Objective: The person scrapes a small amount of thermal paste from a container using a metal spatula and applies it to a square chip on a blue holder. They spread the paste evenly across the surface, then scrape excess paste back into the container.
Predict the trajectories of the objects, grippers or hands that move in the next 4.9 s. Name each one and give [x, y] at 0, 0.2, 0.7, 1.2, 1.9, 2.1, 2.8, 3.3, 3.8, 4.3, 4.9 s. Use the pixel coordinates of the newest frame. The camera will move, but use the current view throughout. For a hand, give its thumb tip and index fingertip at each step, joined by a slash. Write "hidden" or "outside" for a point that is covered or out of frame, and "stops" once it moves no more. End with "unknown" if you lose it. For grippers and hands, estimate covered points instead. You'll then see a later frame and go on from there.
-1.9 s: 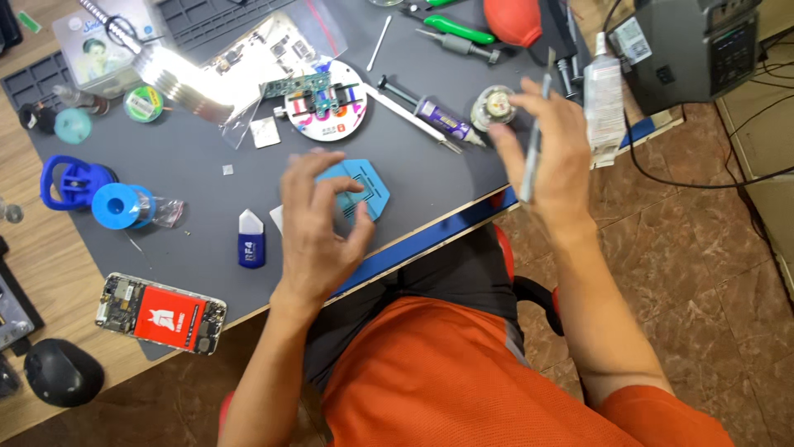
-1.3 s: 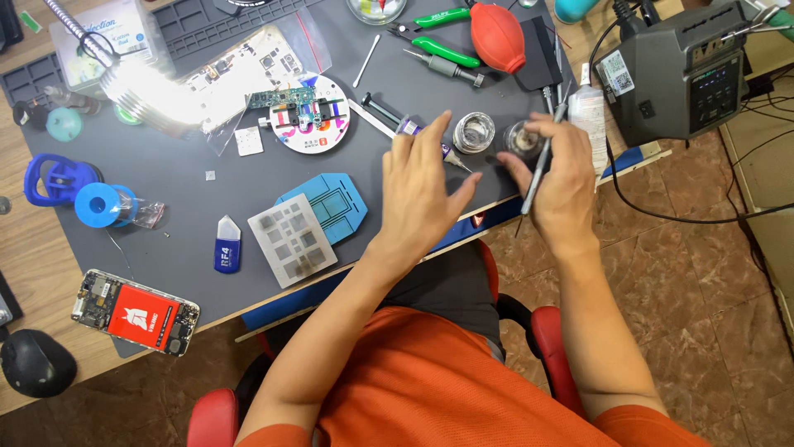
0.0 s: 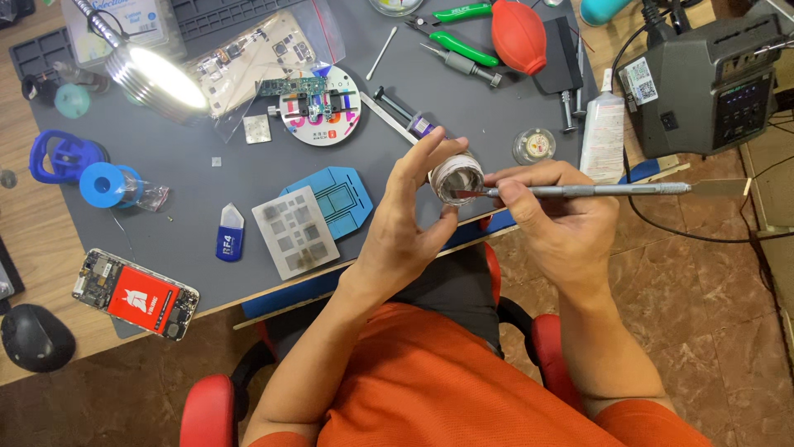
double-ended metal spatula: [593, 190] [586, 189] [582, 183] [577, 185] [562, 176] [561, 175] [559, 168] [563, 171] [592, 186] [543, 177] [564, 210]
small clear paste jar: [457, 179] [454, 180] [453, 181] [453, 182] [447, 184] [446, 184] [448, 182] [448, 182] [439, 178] [436, 182] [482, 155]
round clear jar lid: [535, 147] [535, 147] [535, 147] [535, 147] [535, 147] [535, 147] [535, 147] [535, 147] [535, 147] [533, 145] [494, 149]
left hand: [457, 201]/[436, 127] [454, 206]/[433, 129] [455, 207]/[431, 129] [456, 207]/[429, 130] [449, 208]/[423, 131] [449, 211]/[424, 133] [451, 207]/[425, 132] [451, 207]/[429, 133] [446, 203]/[417, 134] [446, 207]/[415, 142] [489, 181]/[466, 111]
right hand: [503, 184]/[506, 184] [495, 183]/[500, 186] [490, 175]/[495, 181] [490, 174]/[493, 180] [477, 176]/[479, 180] [473, 181]/[476, 182] [492, 164]/[487, 169] [495, 168]/[492, 175] [527, 166]/[526, 158] [517, 154]/[530, 131] [531, 179]/[527, 146]

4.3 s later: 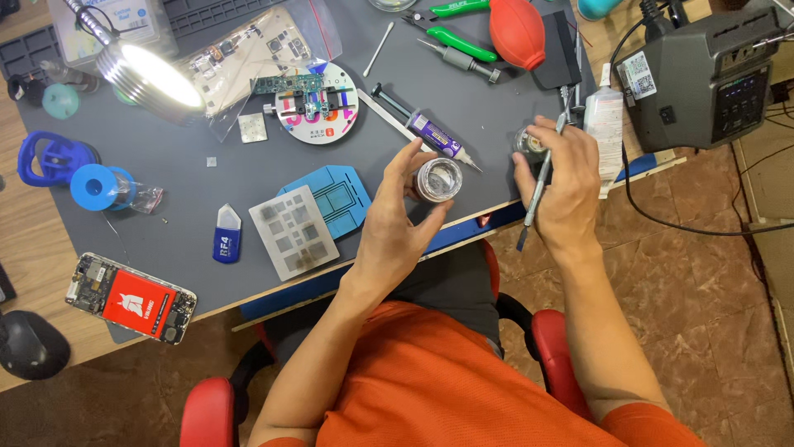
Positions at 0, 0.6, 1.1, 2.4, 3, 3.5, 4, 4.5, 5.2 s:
double-ended metal spatula: [543, 174] [568, 206] [628, 183] [346, 272] [337, 286] [334, 287] [336, 283] [330, 282] [320, 294]
small clear paste jar: [437, 180] [483, 152] [513, 123] stops
round clear jar lid: [533, 142] [495, 146] [521, 117] stops
left hand: [447, 205]/[415, 139] [490, 178]/[467, 108] [505, 161]/[493, 77] [287, 250]/[292, 231] stops
right hand: [517, 150]/[531, 127] [533, 176]/[529, 143] [626, 166]/[591, 144] [309, 247]/[306, 236] [301, 251]/[303, 243] [298, 251]/[298, 245] [299, 248]/[298, 243] [292, 246]/[293, 240] [289, 251]/[292, 243]

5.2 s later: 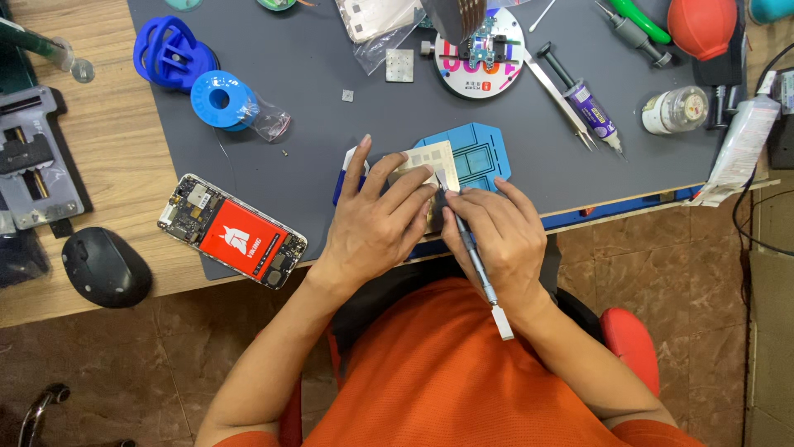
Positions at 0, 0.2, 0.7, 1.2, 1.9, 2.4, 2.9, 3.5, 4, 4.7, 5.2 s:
double-ended metal spatula: [475, 258] [470, 259] [471, 260] [482, 254] [487, 251] [488, 259] [478, 263] [487, 259] [483, 262] [495, 254] [495, 255]

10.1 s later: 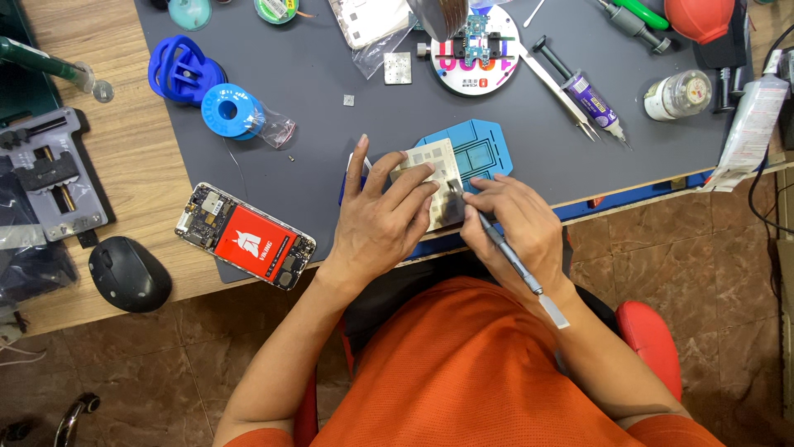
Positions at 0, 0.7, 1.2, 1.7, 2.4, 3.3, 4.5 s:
double-ended metal spatula: [510, 255] [498, 238] [500, 240] [502, 242] [504, 235] [496, 252] [508, 247]
right hand: [467, 201]/[468, 200] [452, 191]/[457, 192] [451, 194]/[456, 195] [454, 197]/[457, 196] [462, 192]/[464, 191] [456, 204]/[461, 203] [460, 201]/[462, 202]

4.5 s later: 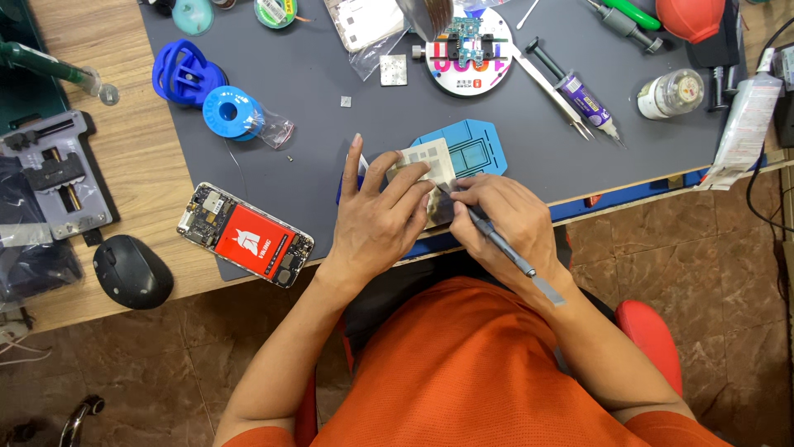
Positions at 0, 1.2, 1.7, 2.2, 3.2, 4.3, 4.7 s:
double-ended metal spatula: [501, 242] [609, 184] outside [620, 99] stops
left hand: [424, 193]/[428, 185] [433, 182]/[427, 178] [436, 182]/[427, 182] [431, 187]/[430, 188] [381, 168]/[384, 157] [444, 204]/[450, 185] [381, 180]/[385, 160]
right hand: [453, 198]/[455, 199] [577, 161]/[556, 160] [762, 133]/[750, 110] [616, 127]/[624, 114] [556, 121]/[566, 103] [600, 103]/[608, 84] [575, 78]/[571, 75]

